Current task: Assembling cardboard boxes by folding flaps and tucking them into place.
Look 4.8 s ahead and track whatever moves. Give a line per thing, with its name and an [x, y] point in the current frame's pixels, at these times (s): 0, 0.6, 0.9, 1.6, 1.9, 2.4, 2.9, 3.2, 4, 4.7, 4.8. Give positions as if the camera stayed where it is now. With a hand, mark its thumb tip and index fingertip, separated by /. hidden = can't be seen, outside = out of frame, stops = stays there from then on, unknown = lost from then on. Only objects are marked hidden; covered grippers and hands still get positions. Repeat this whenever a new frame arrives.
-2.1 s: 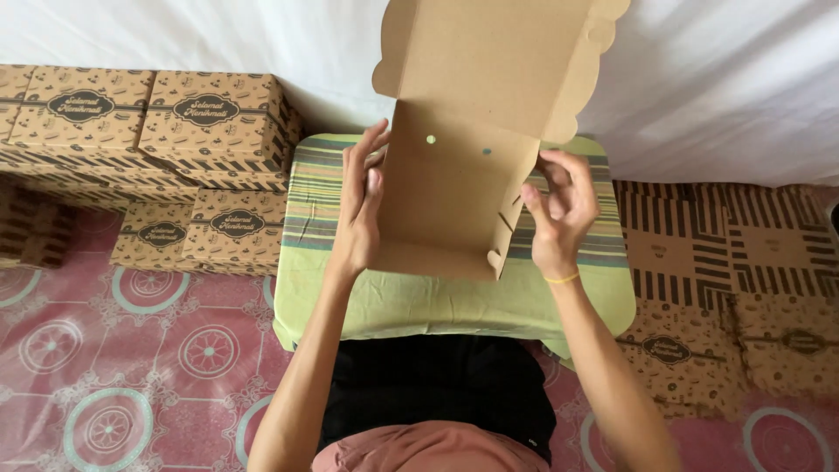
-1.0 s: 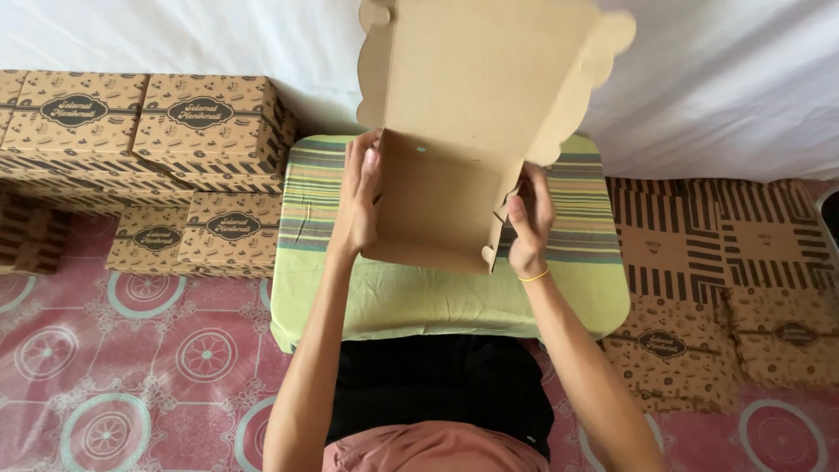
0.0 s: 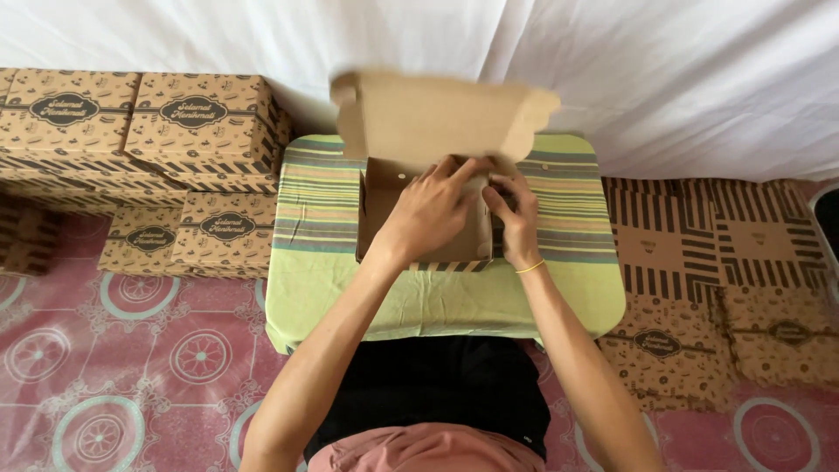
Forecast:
left hand: [473, 198]/[480, 172] [492, 179]/[486, 184] [491, 189]/[481, 189] [486, 186]/[479, 185] [484, 185]/[479, 188] [485, 188]/[480, 188] [485, 187]/[482, 190] [485, 189]/[484, 184] [484, 187]/[483, 165] [487, 185]/[487, 172] [489, 188]/[490, 172]
right hand: [485, 188]/[485, 183] [488, 188]/[480, 186] [489, 193]/[488, 180] [510, 197]/[508, 182] [507, 196]/[500, 182] [492, 196]/[497, 187] stops

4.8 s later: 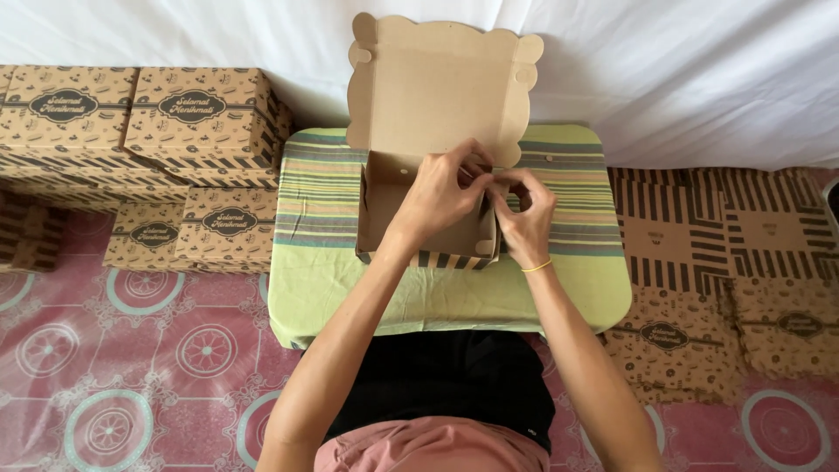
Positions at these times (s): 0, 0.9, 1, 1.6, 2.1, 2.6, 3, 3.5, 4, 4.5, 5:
left hand: [489, 178]/[490, 163] [477, 182]/[467, 142] [473, 182]/[466, 141] [472, 188]/[472, 146] [364, 139]/[362, 130] [361, 166]/[366, 158] [356, 169]/[361, 159] [370, 180]/[364, 162] [371, 176]/[365, 165] [374, 177]/[367, 167] [377, 182]/[370, 170]
right hand: [489, 186]/[491, 179] [482, 185]/[484, 171] [481, 186]/[485, 174] [485, 187]/[492, 179] [482, 189]/[491, 182] [507, 173]/[516, 160] [384, 144]/[373, 149] [385, 161]/[379, 170] [381, 162]/[380, 172] [379, 168]/[376, 163] [382, 175]/[374, 169]

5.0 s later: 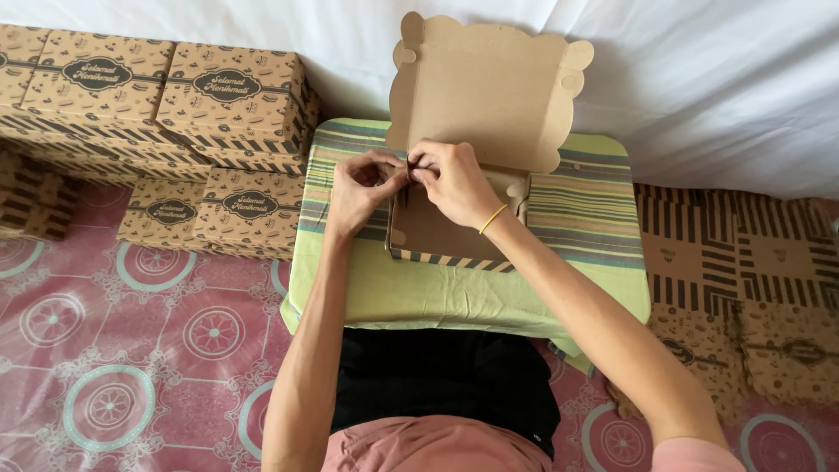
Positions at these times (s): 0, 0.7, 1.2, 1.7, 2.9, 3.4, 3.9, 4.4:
left hand: [407, 179]/[401, 166] [390, 174]/[390, 161] [413, 184]/[403, 149] [412, 180]/[410, 152] [398, 175]/[397, 155] [410, 184]/[402, 155] [397, 173]/[403, 143] [402, 172]/[402, 165]
right hand: [414, 172]/[407, 166] [420, 168]/[410, 166] [424, 179]/[407, 173] [425, 182]/[409, 177] [419, 195]/[413, 180] [414, 191]/[407, 173] [402, 188]/[400, 176] [496, 167]/[500, 178]

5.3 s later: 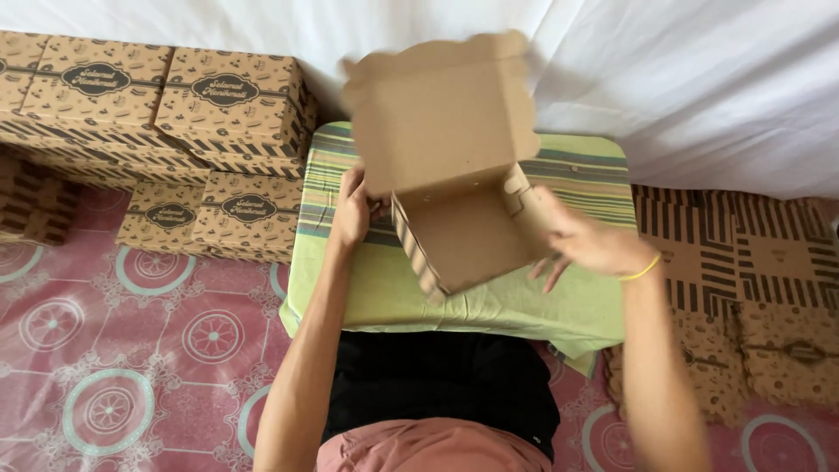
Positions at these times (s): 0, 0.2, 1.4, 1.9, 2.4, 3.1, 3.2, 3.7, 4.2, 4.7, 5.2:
brown cardboard box with striped sides and scalloped lid: [454, 180] [468, 190] [470, 176] [475, 185] [472, 187] [474, 188] [473, 189] [472, 188] [472, 185] [473, 184] [476, 175]
left hand: [375, 175]/[392, 180] [384, 183]/[386, 185] [414, 177]/[408, 170] [418, 188]/[411, 185] [420, 193]/[415, 189] [371, 265]/[396, 244] [368, 263]/[391, 244] [381, 256]/[393, 243] [408, 275]/[401, 250] [400, 259]/[401, 249] [422, 258]/[419, 253]
right hand: [552, 241]/[530, 185] [590, 174]/[558, 142] [491, 192]/[478, 167] [530, 256]/[530, 227] [513, 267]/[503, 237] [524, 279]/[513, 256] [523, 279]/[514, 257] [514, 273]/[512, 256] [507, 285]/[511, 256] [501, 298]/[506, 253] [521, 247]/[516, 229]

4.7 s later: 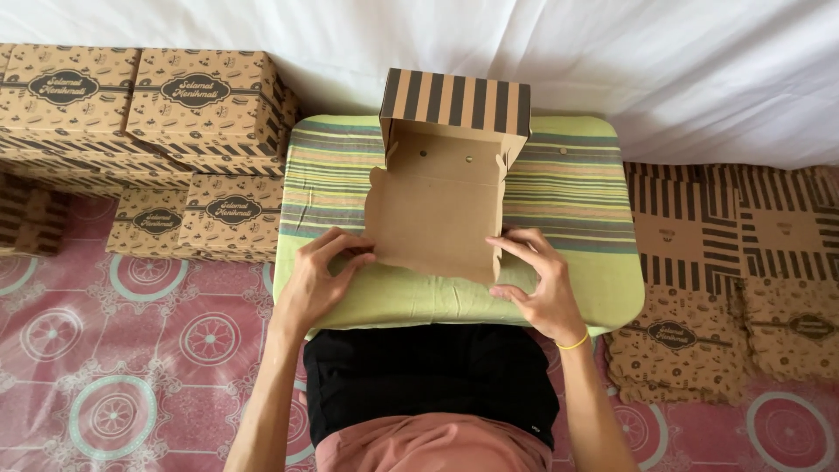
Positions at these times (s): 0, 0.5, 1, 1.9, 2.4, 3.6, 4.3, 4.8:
brown cardboard box with striped sides and scalloped lid: [444, 176] [446, 166] [447, 159] stops
left hand: [377, 258]/[377, 247] [398, 255]/[395, 250] [398, 250]/[384, 223] [400, 242]/[382, 209] [402, 242]/[380, 206] [396, 237]/[378, 203] [399, 239]/[396, 215] [410, 247]/[404, 222]
right hand: [481, 288]/[484, 242] [498, 235]/[491, 218] [397, 259]/[391, 236] [399, 259]/[394, 238] [401, 258]/[392, 238] [403, 255]/[393, 240] [415, 242]/[403, 238] [417, 244]/[405, 244]

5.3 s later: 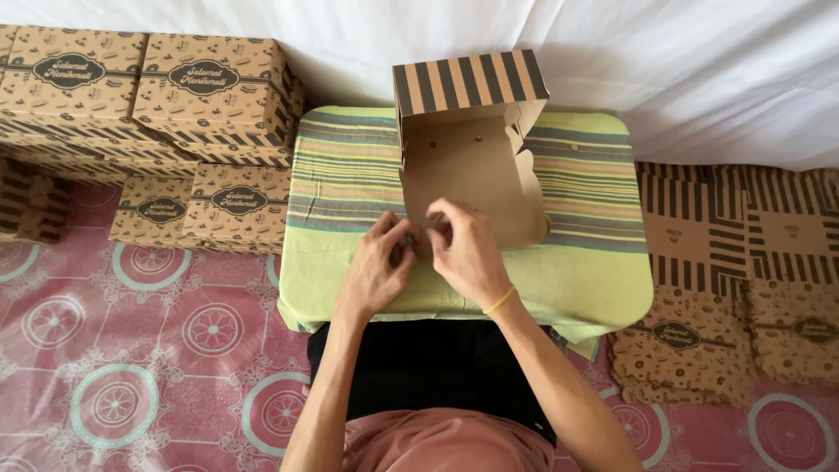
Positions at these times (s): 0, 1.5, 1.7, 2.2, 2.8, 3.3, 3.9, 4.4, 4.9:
brown cardboard box with striped sides and scalloped lid: [465, 153] [458, 155] [458, 154] [458, 153] [459, 152] [460, 154] [463, 159] [461, 160] [485, 161]
left hand: [412, 251]/[423, 246] [514, 252]/[515, 233] [514, 248]/[511, 224] [516, 247]/[511, 234] [514, 249]/[515, 237] [513, 246]/[516, 238] [499, 242]/[500, 214] [491, 239]/[495, 216] [425, 149]/[374, 90]
right hand: [433, 233]/[425, 220] [521, 239]/[518, 228] [520, 239]/[516, 228] [510, 246]/[513, 229] [515, 245]/[517, 230] [518, 240]/[515, 228] [508, 241]/[510, 233] [505, 246]/[511, 249] [546, 226]/[567, 221]

